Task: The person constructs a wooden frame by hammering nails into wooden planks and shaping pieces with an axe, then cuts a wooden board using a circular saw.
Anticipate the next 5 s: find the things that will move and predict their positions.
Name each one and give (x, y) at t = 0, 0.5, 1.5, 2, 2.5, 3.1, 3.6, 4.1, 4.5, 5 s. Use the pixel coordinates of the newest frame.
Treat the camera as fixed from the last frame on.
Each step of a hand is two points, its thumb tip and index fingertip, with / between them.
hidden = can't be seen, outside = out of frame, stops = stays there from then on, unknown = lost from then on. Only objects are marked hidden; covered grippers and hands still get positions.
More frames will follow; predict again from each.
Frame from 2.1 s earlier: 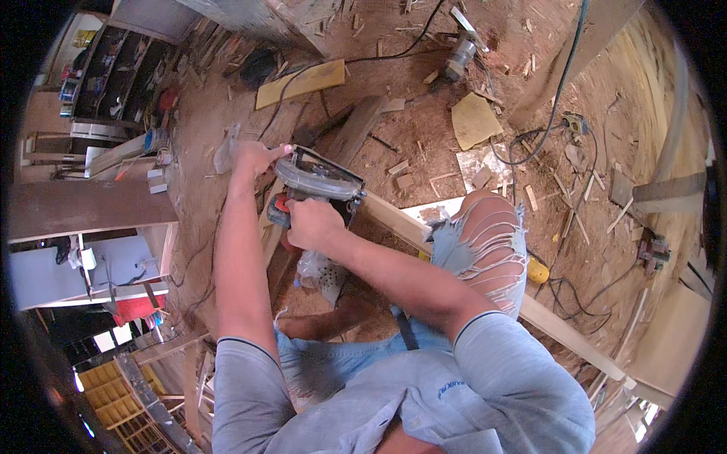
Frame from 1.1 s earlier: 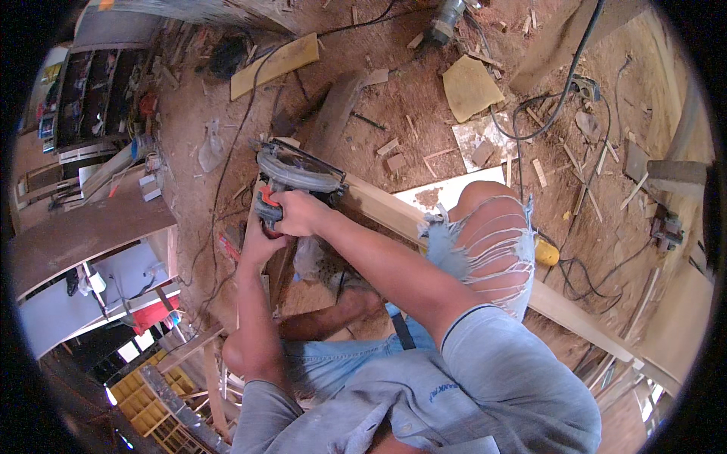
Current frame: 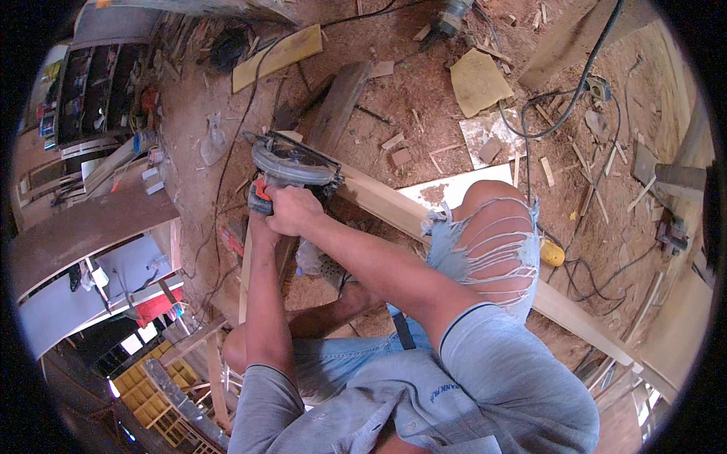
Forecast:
grey and orange circular saw: (291, 170) (291, 171) (287, 168) (279, 170) (287, 165) (283, 165) (282, 164) (280, 161) (280, 161) (275, 160)
left hand: (285, 206)/(269, 182) (285, 204)/(272, 182) (282, 201)/(266, 178) (274, 203)/(261, 183) (284, 199)/(270, 177) (279, 198)/(264, 176) (276, 198)/(262, 178) (275, 197)/(262, 178) (276, 197)/(260, 176) (272, 196)/(256, 175)
right hand: (276, 219)/(274, 200) (276, 218)/(273, 200) (271, 214)/(270, 198) (263, 218)/(263, 200) (271, 212)/(270, 195) (268, 211)/(267, 194) (266, 210)/(265, 191) (264, 207)/(263, 190) stops

